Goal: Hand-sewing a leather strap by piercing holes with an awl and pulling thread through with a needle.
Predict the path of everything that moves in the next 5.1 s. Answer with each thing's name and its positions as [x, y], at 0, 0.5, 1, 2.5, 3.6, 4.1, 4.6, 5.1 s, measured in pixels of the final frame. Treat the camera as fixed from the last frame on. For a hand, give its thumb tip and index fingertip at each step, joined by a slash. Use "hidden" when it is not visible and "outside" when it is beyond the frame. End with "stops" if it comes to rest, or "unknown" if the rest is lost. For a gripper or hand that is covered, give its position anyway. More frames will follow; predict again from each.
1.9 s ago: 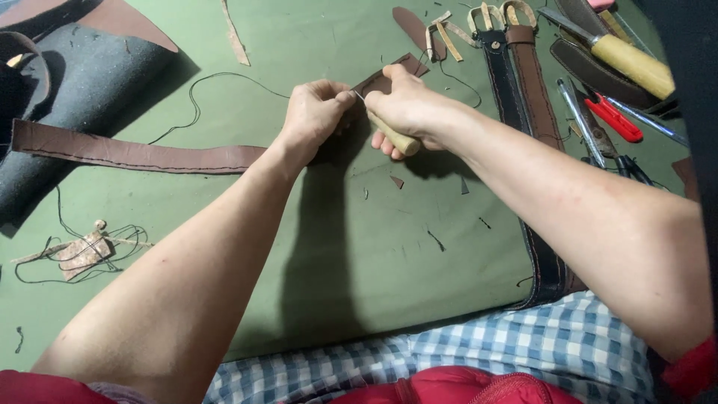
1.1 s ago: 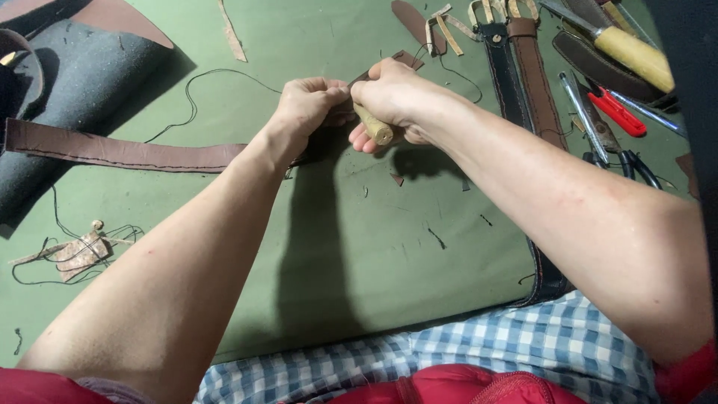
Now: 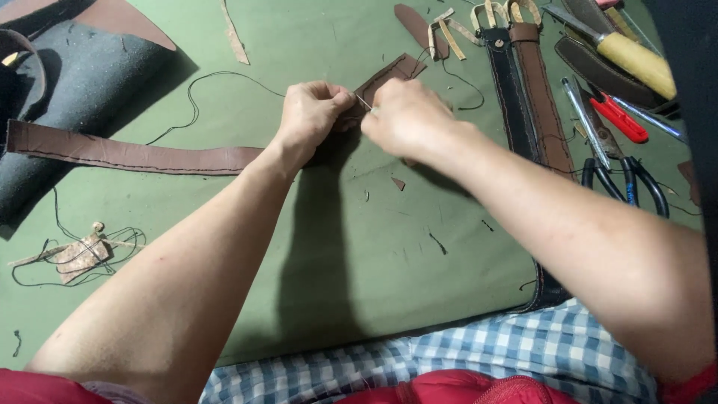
wooden-handled stitching awl: [371, 110] [421, 100] [387, 130] [416, 115] [383, 148] [380, 133] stops
brown leather strap without buckle: [227, 162] [226, 162] [218, 161] [228, 159] [244, 159] [238, 159] [241, 158] [244, 158]
left hand: [351, 98]/[352, 102] [348, 97]/[352, 100] [346, 95]/[352, 96] [353, 83]/[363, 84] [354, 98]/[353, 98] [335, 88]/[356, 78] [346, 99]/[360, 92] [341, 84]/[336, 86]
right hand: [367, 107]/[381, 131] [383, 74]/[361, 82] [375, 108]/[364, 122] [393, 98]/[378, 77] [366, 102]/[362, 102] [364, 114]/[383, 72] [367, 113]/[377, 78] [364, 116]/[372, 83]

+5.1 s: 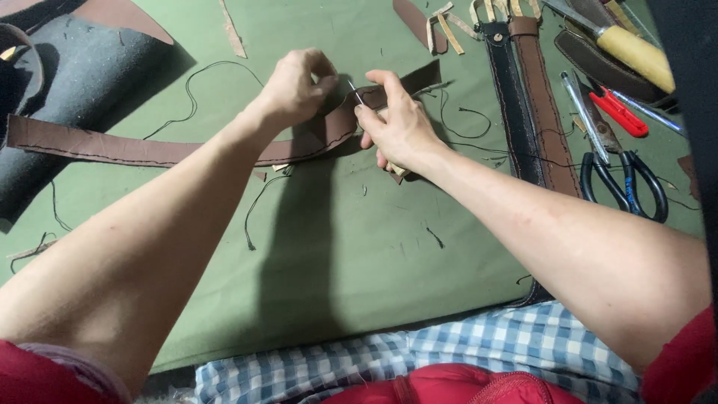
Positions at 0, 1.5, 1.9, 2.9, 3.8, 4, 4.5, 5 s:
wooden-handled stitching awl: [377, 126] [375, 123] [375, 123] [378, 126] [393, 125] [388, 126] [382, 146] [386, 143]
brown leather strap without buckle: [240, 151] [241, 152] [232, 154] [234, 156] [231, 155] [229, 154] [222, 156] [218, 156]
left hand: [338, 78]/[333, 81] [327, 75]/[328, 76] [350, 98]/[341, 99] [347, 95]/[347, 101] [344, 91]/[346, 98] [343, 87]/[342, 95] [342, 94]/[339, 103] [341, 93]/[334, 106]
right hand: [360, 109]/[368, 77] [357, 113]/[362, 95] [361, 115]/[367, 86] [358, 111]/[360, 98] [373, 109]/[355, 90] [371, 108]/[355, 88] [364, 106]/[355, 82] [365, 115]/[348, 89]

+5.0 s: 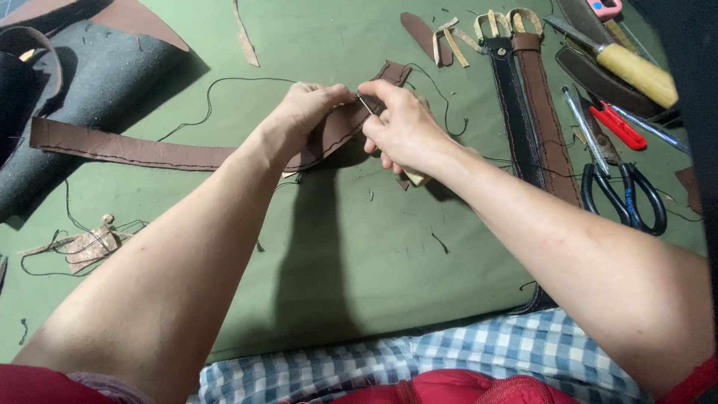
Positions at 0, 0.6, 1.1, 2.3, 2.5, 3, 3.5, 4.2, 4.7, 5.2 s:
wooden-handled stitching awl: [395, 149] [396, 147] [397, 138] [403, 131] [396, 140] [395, 134] [401, 132] [469, 132] [469, 127] [502, 96]
long black sewing thread: [247, 79] [249, 79] [250, 80] [251, 83] [250, 83] [249, 82] [250, 83] [255, 98] stops
left hand: [351, 101]/[344, 112] [354, 97]/[339, 112] [354, 97]/[338, 111] [352, 96]/[343, 109] [351, 95]/[342, 109] [351, 97]/[344, 110] [351, 97]/[347, 109] [358, 103]/[353, 116] [356, 102]/[353, 114] [357, 101]/[359, 114]
right hand: [376, 121]/[359, 96] [384, 116]/[375, 72] [383, 111]/[369, 63] [390, 104]/[367, 64] [383, 113]/[372, 71] [378, 112]/[372, 72] [384, 107]/[361, 77] [437, 123]/[412, 112] [436, 114]/[414, 104] [369, 104]/[384, 94]

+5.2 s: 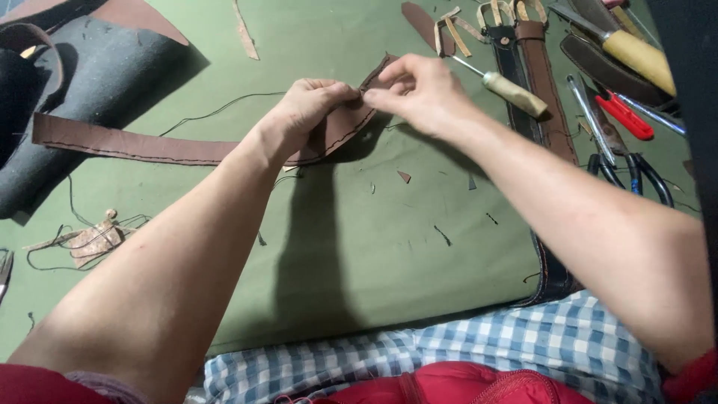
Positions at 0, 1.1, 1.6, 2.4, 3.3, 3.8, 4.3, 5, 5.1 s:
brown leather strap without buckle: [229, 153] [241, 153] [238, 154] [217, 123] [233, 118] stops
long black sewing thread: [251, 94] [269, 103] [265, 107] [368, 90] [363, 96] [368, 90] [365, 87] stops
left hand: [357, 92]/[359, 105] [303, 83]/[306, 89] [373, 129]/[346, 124] [299, 91]/[308, 84] [357, 82]/[356, 93] [358, 88]/[370, 89] [368, 95]/[366, 99] [357, 89]/[356, 91] [357, 89]/[356, 91]
right hand: [369, 95]/[384, 84] [384, 76]/[383, 68] [395, 71]/[385, 75] [380, 78]/[378, 83] [372, 120]/[379, 112] [371, 92]/[376, 98] [366, 80]/[370, 88] [380, 89]/[368, 86] [369, 76]/[367, 90]

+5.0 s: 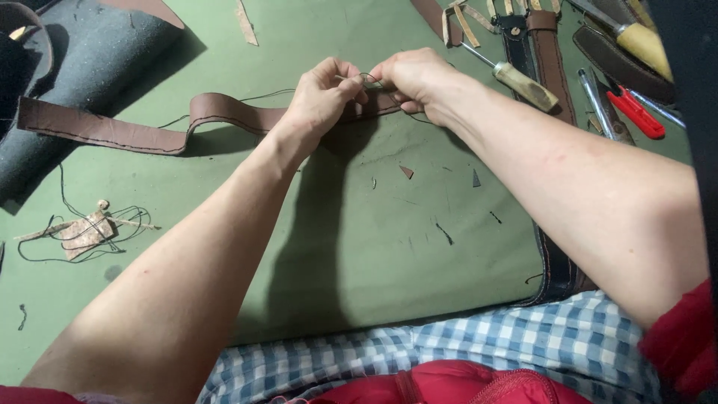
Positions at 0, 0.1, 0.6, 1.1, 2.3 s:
long black sewing thread: [366, 75] [366, 75] [391, 75] [401, 96] [374, 94]
left hand: [359, 81]/[358, 82] [360, 81]/[358, 82] [361, 84]/[357, 90] [373, 102]/[375, 98] [353, 71]/[355, 94]
right hand: [383, 81]/[371, 78] [372, 67]/[369, 82] [509, 44]/[505, 66] [632, 50]/[605, 47] [392, 91]/[388, 84]

